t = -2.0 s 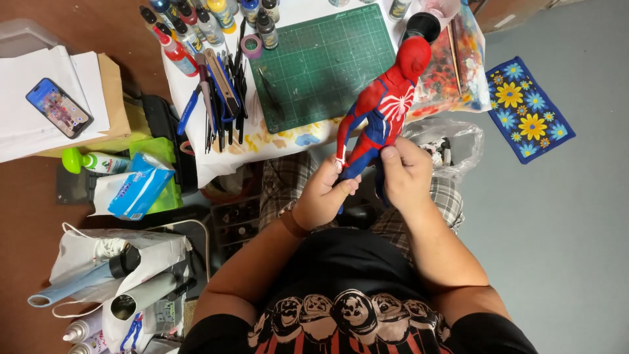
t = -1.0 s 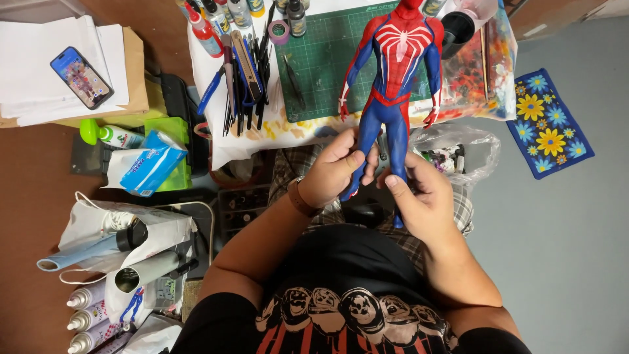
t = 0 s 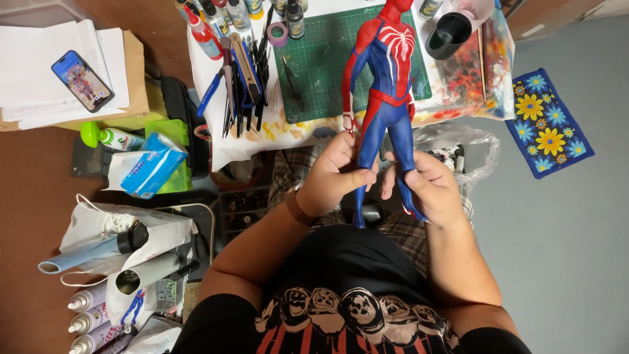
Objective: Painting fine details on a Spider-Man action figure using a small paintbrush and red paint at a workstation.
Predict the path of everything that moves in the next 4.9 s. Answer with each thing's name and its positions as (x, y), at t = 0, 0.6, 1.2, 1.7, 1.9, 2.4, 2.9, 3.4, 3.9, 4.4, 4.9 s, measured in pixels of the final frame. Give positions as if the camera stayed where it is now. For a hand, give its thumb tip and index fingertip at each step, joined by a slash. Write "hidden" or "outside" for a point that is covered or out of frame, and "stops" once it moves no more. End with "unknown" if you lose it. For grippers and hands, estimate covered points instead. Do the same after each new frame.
Spider-Man action figure: (387, 98) (384, 98) (392, 92) (390, 87) (387, 86) (389, 88) (411, 102) (400, 95) (399, 96) (363, 53) (357, 43)
left hand: (375, 173)/(370, 152) (380, 170)/(373, 150) (365, 146)/(371, 127) (366, 139)/(372, 119) (370, 141)/(371, 125) (368, 147)/(367, 128) (382, 160)/(379, 129) (370, 143)/(375, 116) (378, 140)/(378, 109) (375, 111)/(380, 104) (372, 74)/(382, 65)
right hand: (406, 173)/(385, 152) (413, 171)/(388, 153) (394, 165)/(389, 146) (396, 158)/(387, 142) (398, 158)/(387, 144) (398, 155)/(386, 140) (400, 138)/(402, 126) (412, 139)/(391, 135) (405, 164)/(378, 163) (381, 186)/(371, 172) (448, 213)/(443, 201)

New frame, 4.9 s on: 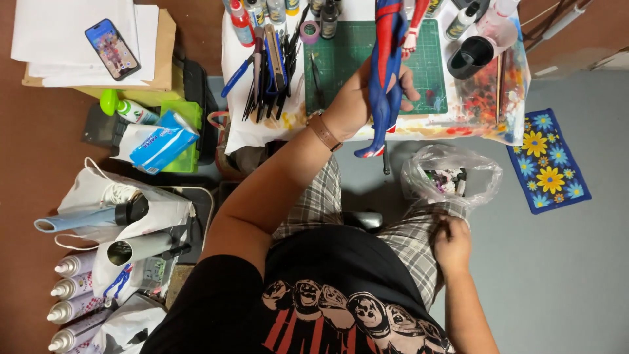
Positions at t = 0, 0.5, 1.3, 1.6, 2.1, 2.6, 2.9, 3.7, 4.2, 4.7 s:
Spider-Man action figure: (387, 49) (392, 60) (387, 83) (387, 85) (386, 86) (386, 84) (387, 85) (387, 84) (416, 73) (433, 57)
left hand: (397, 80)/(407, 73) (397, 80)/(407, 64) (399, 82)/(408, 67) (398, 82)/(407, 68) (398, 82)/(407, 68) (398, 83)/(407, 69) (398, 83)/(407, 69) (398, 84)/(407, 70) (413, 86)/(413, 69) (417, 86)/(414, 66)
right hand: (445, 230)/(441, 218) (440, 208)/(454, 199) (405, 199)/(411, 192) (406, 196)/(412, 188) stops

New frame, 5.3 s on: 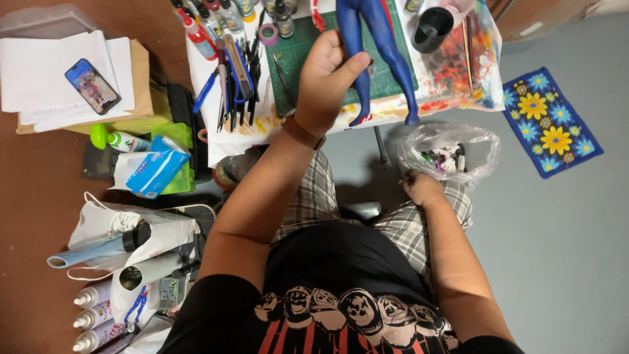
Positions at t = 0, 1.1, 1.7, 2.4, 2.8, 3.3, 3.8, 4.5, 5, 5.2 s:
Spider-Man action figure: (371, 34) outside outside (388, 7) (389, 12) (392, 21) (390, 22) (395, 25) (415, 30) (434, 37)
left hand: (365, 57)/(359, 42) (363, 28)/(366, 34) (373, 39)/(374, 32) (383, 62)/(373, 34) (383, 69)/(373, 39) (387, 75)/(378, 43) (387, 77)/(378, 47) (384, 81)/(375, 54) (393, 98)/(371, 72) (387, 95)/(390, 78)
right hand: (401, 182)/(406, 173) (400, 184)/(405, 174) (401, 183)/(405, 173) (401, 183)/(405, 173) (401, 183)/(405, 173) (400, 183)/(406, 173) (401, 183)/(405, 173) (423, 146)/(419, 141) (418, 114)/(426, 89) (409, 110)/(409, 88)

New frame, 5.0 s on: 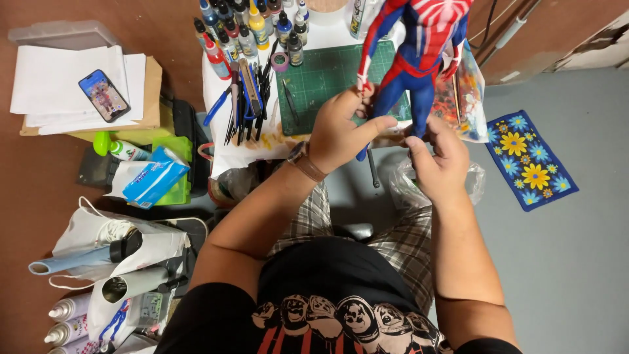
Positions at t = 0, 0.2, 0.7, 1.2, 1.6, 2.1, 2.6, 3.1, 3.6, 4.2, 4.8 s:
Spider-Man action figure: (415, 65) (431, 72) (410, 83) (412, 85) (416, 84) (418, 85) (417, 85) (348, 26) (349, 18) (341, 10) (358, 10)
left hand: (394, 120)/(376, 97) (390, 117)/(393, 102) (401, 125)/(403, 121) (405, 128)/(406, 118) (409, 129)/(407, 122) (415, 133)/(393, 130) (406, 133)/(391, 131) (345, 49)/(341, 45) (345, 49)/(340, 48) (338, 50)/(331, 43) (347, 39)/(345, 26)
right hand: (415, 137)/(422, 116) (407, 134)/(407, 114) (401, 129)/(390, 122) (399, 128)/(390, 120) (405, 161)/(398, 151) (397, 128)/(392, 117) (393, 128)/(389, 114) (397, 167)/(395, 162) (384, 194)/(380, 189) stops

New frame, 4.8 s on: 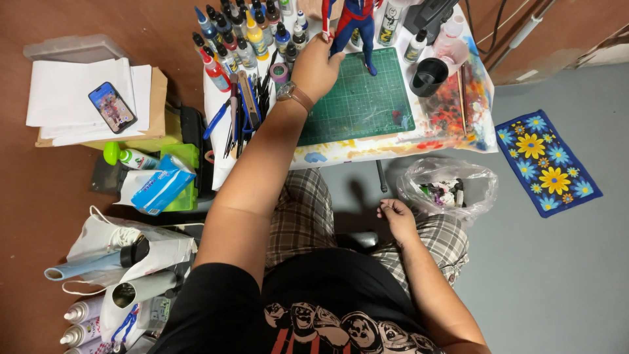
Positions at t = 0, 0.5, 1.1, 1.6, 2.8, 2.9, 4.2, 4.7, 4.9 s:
Spider-Man action figure: (354, 22) (354, 23) (353, 23) (351, 20) (335, 30) stops
black plastic cup: (429, 77) (429, 77) (429, 77) (427, 77) (392, 128) (392, 128) (384, 107) stops
red paint bottle: (216, 73) (216, 73) (216, 73) (216, 73) (216, 73) (216, 73) (213, 68) (358, 192) (434, 181)
left hand: (343, 51)/(341, 37) (346, 51)/(340, 31) (343, 54)/(337, 47) (333, 60)/(324, 47) (381, 147)/(384, 105) (381, 145)/(384, 107) (219, 72)/(209, 75) (335, 204)/(324, 170) (323, 207)/(325, 203)
right hand: (384, 205)/(380, 203) (382, 206)/(379, 204) (383, 205)/(380, 204) (427, 94)/(433, 79) (396, 146)/(395, 143) (396, 148)/(394, 144) (395, 161)/(392, 157) (338, 204)/(343, 177) (411, 187)/(420, 174)

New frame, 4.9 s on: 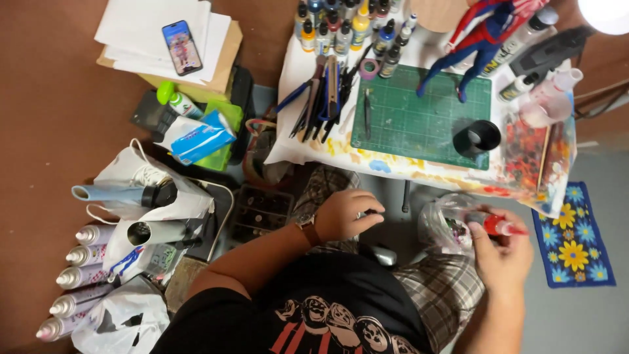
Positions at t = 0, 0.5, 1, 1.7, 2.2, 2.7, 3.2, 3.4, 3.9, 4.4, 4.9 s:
red paint bottle: (494, 225) (490, 240) (460, 230) (457, 240) (446, 248) (428, 246) (425, 248) (427, 240) (434, 232) (479, 197) (535, 149)
left hand: (382, 217)/(382, 214) (364, 179)/(368, 176) (361, 71)/(361, 81) (353, 79)/(356, 80) (434, 215)/(444, 195) (429, 230)/(432, 225) (422, 239)/(405, 227) (428, 248)/(419, 227) (437, 228)/(425, 211) (436, 156)/(432, 148) (445, 141)/(443, 133)
right hand: (473, 225)/(485, 215) (473, 239)/(489, 227) (448, 233)/(460, 219) (465, 240)/(462, 229) (452, 241)/(444, 224) (435, 238)/(418, 222) (425, 255)/(418, 237) (427, 252)/(426, 229) (435, 245)/(435, 222) (473, 204)/(487, 188) (527, 157)/(543, 137)

